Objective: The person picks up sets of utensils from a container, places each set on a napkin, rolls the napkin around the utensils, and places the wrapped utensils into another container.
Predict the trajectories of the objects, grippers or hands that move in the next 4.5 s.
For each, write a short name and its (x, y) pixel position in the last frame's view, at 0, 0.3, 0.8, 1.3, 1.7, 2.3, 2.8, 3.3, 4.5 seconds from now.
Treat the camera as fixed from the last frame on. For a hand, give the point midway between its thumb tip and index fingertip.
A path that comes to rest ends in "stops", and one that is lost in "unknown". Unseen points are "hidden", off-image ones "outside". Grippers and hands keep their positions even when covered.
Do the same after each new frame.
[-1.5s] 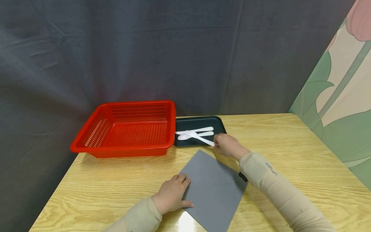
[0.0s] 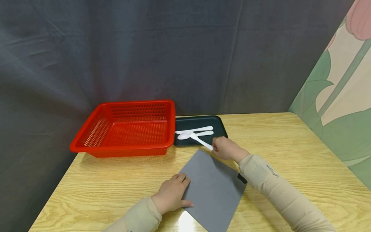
white plastic fork: (203, 143) (203, 143) (203, 145) (202, 147) (202, 148) (201, 150) (201, 151) (202, 153) (202, 159)
right hand: (218, 151) (218, 151) (217, 153) (215, 156) (215, 157) (215, 160) (215, 161) (215, 163) (214, 169)

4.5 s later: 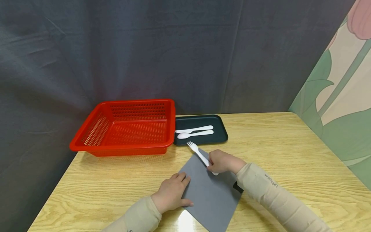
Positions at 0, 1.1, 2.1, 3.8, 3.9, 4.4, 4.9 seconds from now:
white plastic fork: (202, 158) (203, 161) (202, 163) (198, 164) stops
right hand: (214, 168) (214, 172) (213, 175) (202, 173) stops

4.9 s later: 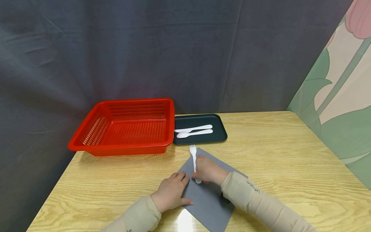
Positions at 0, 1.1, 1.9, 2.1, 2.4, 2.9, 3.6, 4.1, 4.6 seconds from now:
right hand: (200, 171) (199, 171) (199, 171) (199, 171) (199, 171) (199, 170) (201, 167) (203, 165) (204, 162)

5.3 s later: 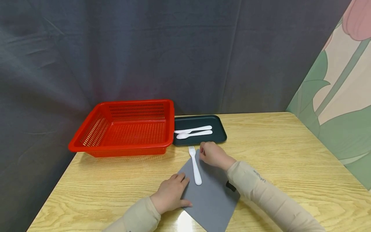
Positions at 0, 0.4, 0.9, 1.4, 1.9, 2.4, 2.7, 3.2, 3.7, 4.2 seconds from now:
right hand: (205, 154) (205, 149) (207, 145) (208, 142) (210, 139) (211, 137) (211, 135) (209, 133) stops

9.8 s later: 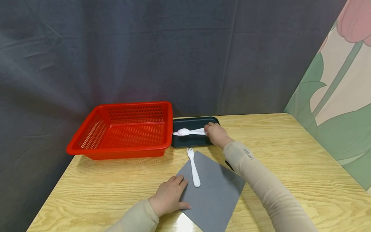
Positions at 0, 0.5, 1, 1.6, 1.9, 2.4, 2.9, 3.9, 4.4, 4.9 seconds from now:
white plastic spoon: (195, 132) (196, 133) (196, 133) (197, 134) (197, 135) (199, 136) (199, 138) (201, 140) (201, 142) (202, 144)
right hand: (210, 133) (211, 134) (212, 135) (212, 136) (213, 137) (215, 139) (215, 141) (217, 144) (218, 147) (218, 149)

